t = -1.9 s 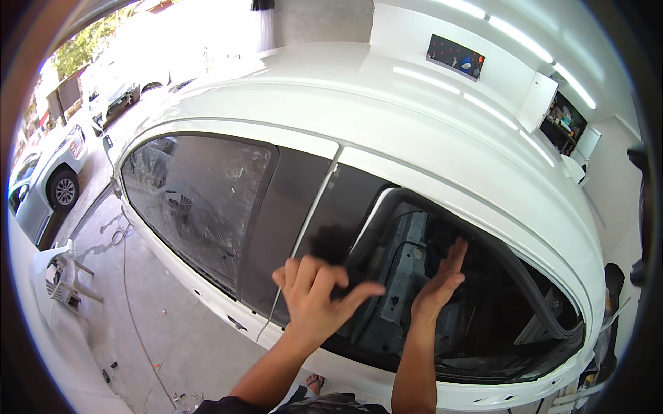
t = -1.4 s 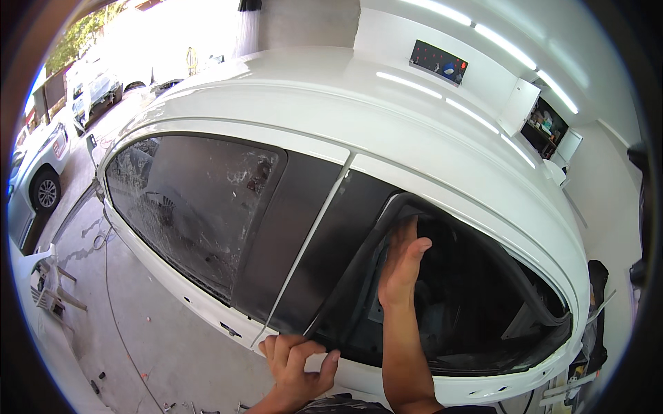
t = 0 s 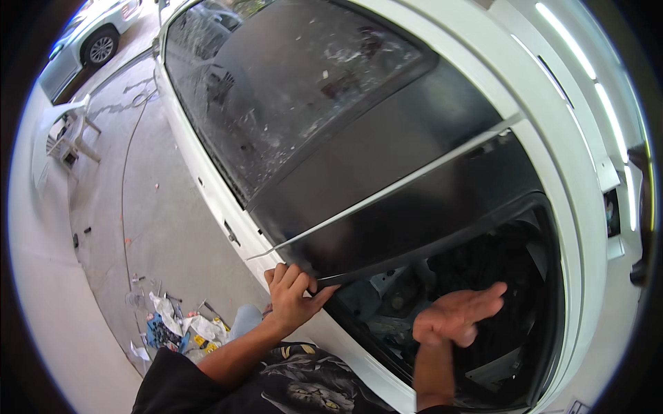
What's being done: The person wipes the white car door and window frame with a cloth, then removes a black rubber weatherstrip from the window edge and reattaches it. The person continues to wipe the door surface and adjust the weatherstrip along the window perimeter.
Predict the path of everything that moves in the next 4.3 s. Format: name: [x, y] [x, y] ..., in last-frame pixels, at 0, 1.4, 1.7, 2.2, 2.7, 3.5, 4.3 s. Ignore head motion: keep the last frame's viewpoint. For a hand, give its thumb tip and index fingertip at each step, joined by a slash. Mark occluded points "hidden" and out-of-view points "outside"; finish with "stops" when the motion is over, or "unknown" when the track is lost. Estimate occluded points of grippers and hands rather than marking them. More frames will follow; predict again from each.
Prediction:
black rubber weatherstrip: [456, 240] [411, 251] [406, 251] [392, 268] stops
left hand: [334, 284]/[313, 290] [311, 289]/[297, 277] [305, 283]/[302, 279] [304, 287]/[305, 283] stops
right hand: [443, 342]/[491, 320] [391, 271]/[384, 248] [321, 292]/[325, 292] [316, 288]/[319, 293] stops

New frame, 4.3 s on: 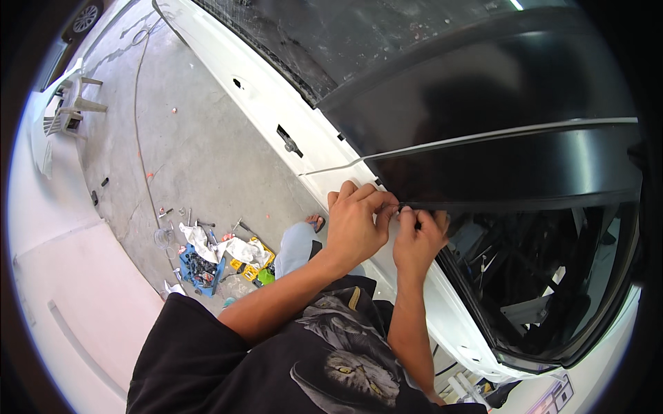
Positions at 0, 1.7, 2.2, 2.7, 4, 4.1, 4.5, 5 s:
black rubber weatherstrip: [513, 205] hidden hidden [534, 193] stops
white cloth: hidden [265, 328] [296, 375] [376, 389] [349, 360] [380, 336] [444, 313] [452, 310]
left hand: [387, 209]/[391, 206] [347, 305]/[347, 302] [344, 362]/[344, 362] [360, 411]/[364, 403] [383, 368]/[393, 301] [389, 349]/[394, 291] [448, 296]/[450, 270] [457, 291]/[461, 267]
right hand: [402, 211]/[402, 218] [258, 341]/[248, 339] [289, 387]/[288, 380] outside [436, 368]/[423, 349] [421, 292]/[421, 285] [435, 217]/[434, 210] [438, 210]/[437, 201]

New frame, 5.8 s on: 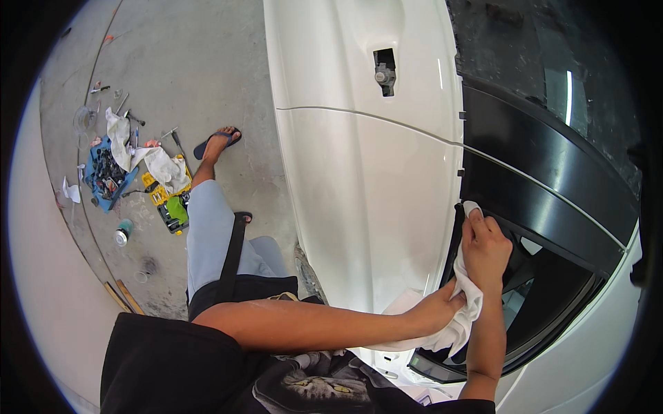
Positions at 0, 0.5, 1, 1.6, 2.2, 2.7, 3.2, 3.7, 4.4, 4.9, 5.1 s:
white cloth: [461, 313] [495, 316] [507, 323] [506, 318] [434, 305] [430, 296] [445, 299] [474, 311] [476, 305] stops
left hand: [467, 293]/[464, 277] [497, 289]/[500, 277] [507, 292]/[505, 270] [509, 294]/[512, 280] [436, 321]/[442, 320] [436, 312]/[434, 313] [443, 305]/[447, 303] [474, 293]/[475, 288] [475, 295]/[483, 298] [477, 298]/[483, 294] [473, 300]/[482, 300]
right hand: [471, 222]/[472, 212] [485, 221]/[484, 210] [488, 218]/[484, 209] [485, 224]/[485, 215] [469, 226]/[477, 228] [472, 220]/[476, 216] [470, 222]/[474, 211] [474, 223]/[470, 209] [475, 214]/[475, 210] [474, 205]/[477, 205] [473, 211]/[476, 210]

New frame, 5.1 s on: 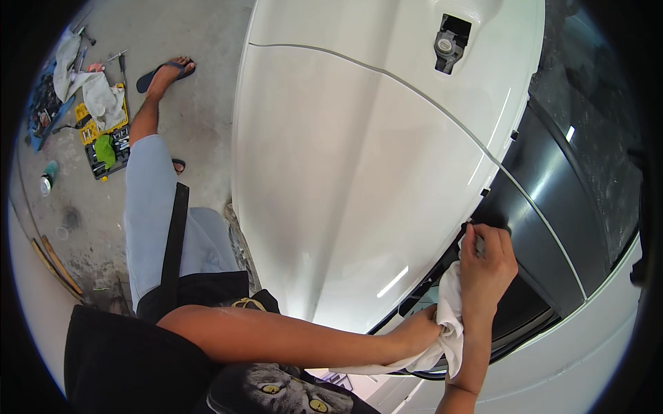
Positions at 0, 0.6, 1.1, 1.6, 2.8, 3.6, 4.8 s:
white cloth: [449, 323] [439, 312] [434, 309] [430, 312] [425, 314] [438, 319] [448, 325]
left hand: [445, 317]/[447, 314] [434, 324]/[434, 314] [429, 321]/[428, 309] [422, 309]/[420, 306] [415, 313]/[413, 307] [434, 317]/[430, 317] [442, 312]/[432, 313]

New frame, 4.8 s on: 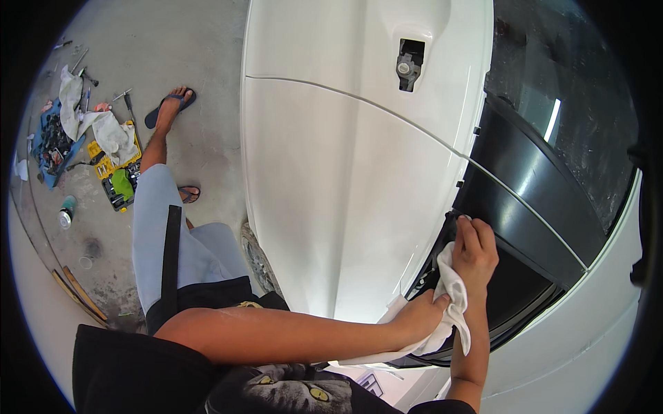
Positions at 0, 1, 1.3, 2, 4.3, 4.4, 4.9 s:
white cloth: [450, 305] [470, 317] [418, 301] [492, 316] [499, 316] [492, 324] [487, 316]
left hand: [443, 295]/[437, 298] [465, 306]/[454, 311] [412, 290]/[405, 288] [458, 313]/[455, 317] [480, 314]/[468, 318] [472, 321]/[460, 327] [462, 310]/[451, 320]
right hand: [459, 224]/[463, 214] [516, 266]/[527, 262] [467, 241]/[473, 237] [551, 289]/[556, 289] [551, 294]/[556, 291] [546, 297]/[551, 294] [539, 285]/[543, 284]

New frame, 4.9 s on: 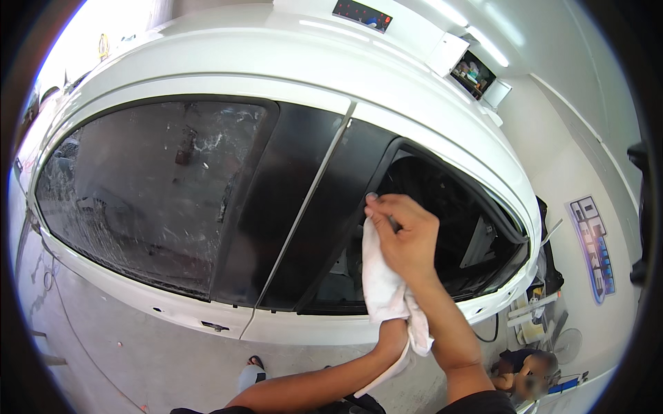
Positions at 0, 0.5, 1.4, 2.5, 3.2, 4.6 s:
black rubber weatherstrip: [378, 176] [378, 176] [411, 160] [414, 208] [430, 201] [430, 215]
white cloth: [390, 292] [413, 351] hidden hidden hidden hidden
left hand: [396, 291]/[410, 295] [384, 346]/[390, 330] [492, 208]/[480, 210] [474, 223]/[468, 211] [501, 230]/[495, 213] [506, 235]/[503, 230]
right hand: [371, 213]/[370, 205] [477, 339]/[451, 334] outside [515, 237]/[507, 236] [518, 234]/[511, 236] [515, 235]/[511, 231]

